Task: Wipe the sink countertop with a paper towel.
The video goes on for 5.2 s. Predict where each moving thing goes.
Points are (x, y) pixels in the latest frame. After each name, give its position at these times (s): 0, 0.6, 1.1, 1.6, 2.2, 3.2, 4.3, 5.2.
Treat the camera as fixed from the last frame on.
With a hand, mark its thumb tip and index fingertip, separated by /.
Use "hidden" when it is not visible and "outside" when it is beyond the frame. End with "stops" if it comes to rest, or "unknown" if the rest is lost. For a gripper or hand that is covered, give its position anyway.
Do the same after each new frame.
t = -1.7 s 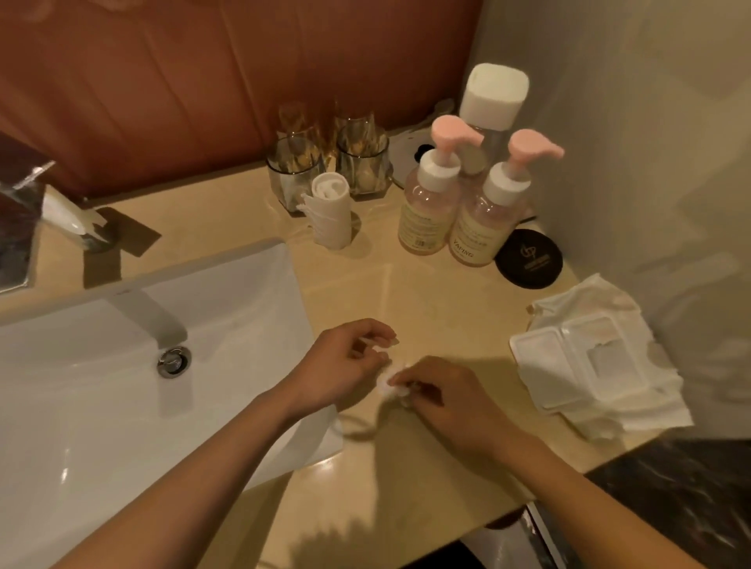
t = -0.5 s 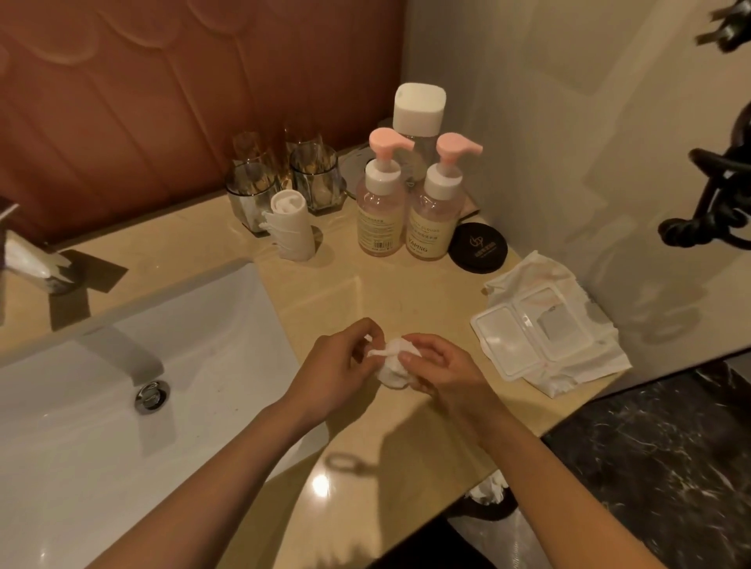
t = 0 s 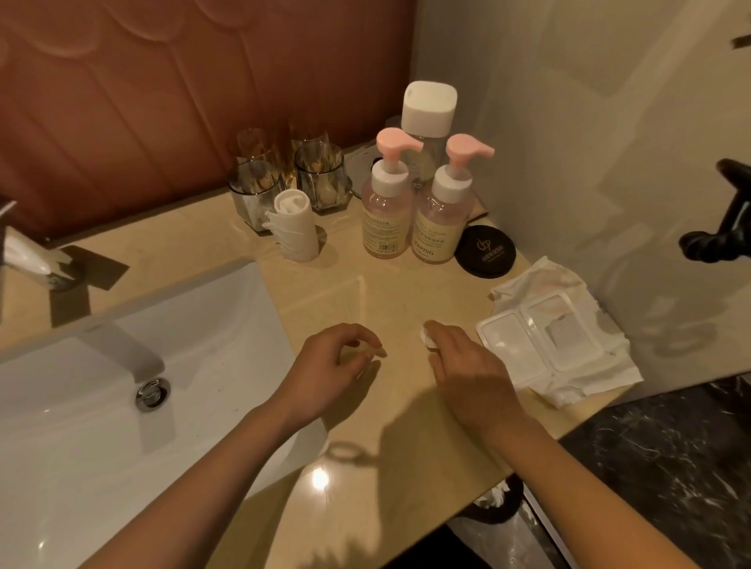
white paper towel: (428, 338) (418, 273) (385, 305) (380, 226) (363, 301) (391, 329) (445, 289) (427, 316)
pink pump bottle: (387, 205) (389, 205) (384, 197) (336, 190) (329, 192) stops
pink pump bottle: (444, 211) (444, 211) (444, 211) (444, 211) (444, 211) (444, 211) (438, 211) (381, 206)
small white roll: (295, 224) (295, 224) (295, 224) (295, 224) (293, 225) (280, 232) (270, 234) (270, 234)
left hand: (370, 348)/(384, 347) (389, 228)/(371, 182) (404, 195)/(382, 155) (355, 184)/(328, 159) (303, 217)/(298, 184) (299, 210)/(294, 167) (457, 186)/(444, 153) (380, 203)/(366, 186)
right hand: (437, 355)/(429, 339) (391, 295)/(401, 266) (370, 354)/(374, 326) (356, 255)/(366, 225) (345, 342)/(338, 306) (385, 357)/(369, 323) (424, 339)/(438, 311) (410, 361)/(407, 318)

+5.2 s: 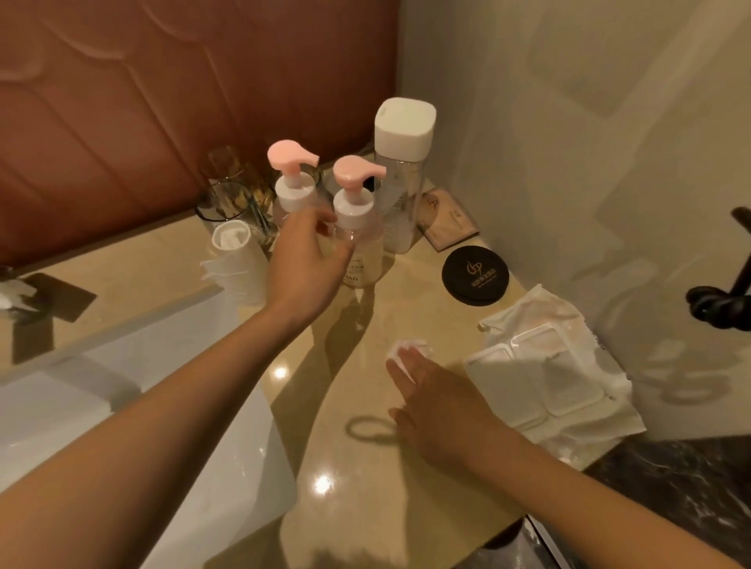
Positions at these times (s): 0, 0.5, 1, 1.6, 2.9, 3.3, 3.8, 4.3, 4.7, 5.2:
white paper towel: (408, 352) (436, 292) (461, 323) (408, 410) (397, 480) (394, 563) (356, 567) (452, 508) (366, 463) outside
left hand: (353, 233)/(338, 214) (331, 315)/(337, 311) (360, 324)/(370, 327) (378, 348)/(391, 356) (354, 428)/(369, 437) (315, 444)/(332, 447) (253, 459)/(273, 457) (198, 491)/(220, 485) (125, 528)/(147, 517) outside
right hand: (388, 405)/(388, 353) (391, 321)/(420, 287) (420, 350)/(453, 315) (366, 480)/(387, 443) (358, 530)/(369, 488) outside/(372, 543) outside (458, 542)/(436, 494) (361, 493)/(349, 451) outside

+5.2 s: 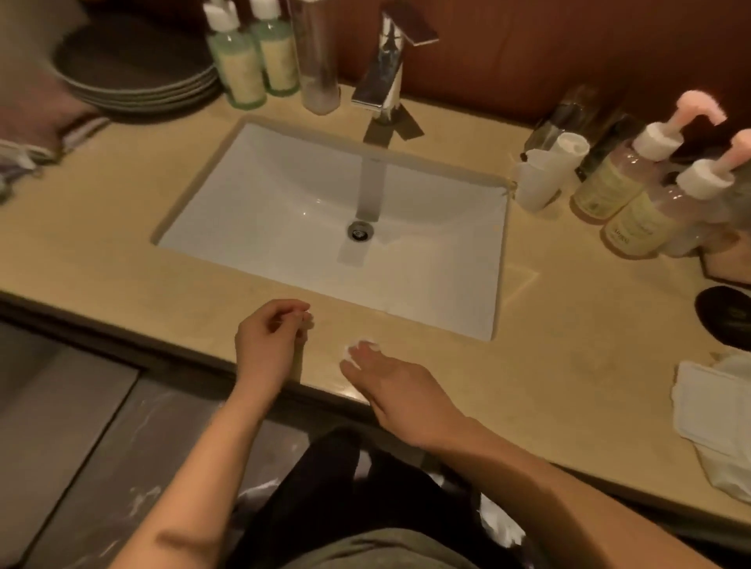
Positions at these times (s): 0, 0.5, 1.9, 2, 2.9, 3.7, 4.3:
white paper towel: (360, 352) (293, 325) (133, 268) (149, 281) (338, 374) (508, 343) (572, 553)
left hand: (296, 313)/(309, 306) (183, 378)/(195, 362) (56, 325)/(63, 308) (77, 324)/(81, 309) (269, 363)/(282, 351) (498, 326)/(505, 325) (569, 565)/(603, 568)
right hand: (373, 391)/(342, 363) (308, 340)/(298, 346) (146, 275)/(156, 284) (159, 289)/(173, 298) (351, 389)/(339, 399) (516, 348)/(520, 334) outside/(556, 556)

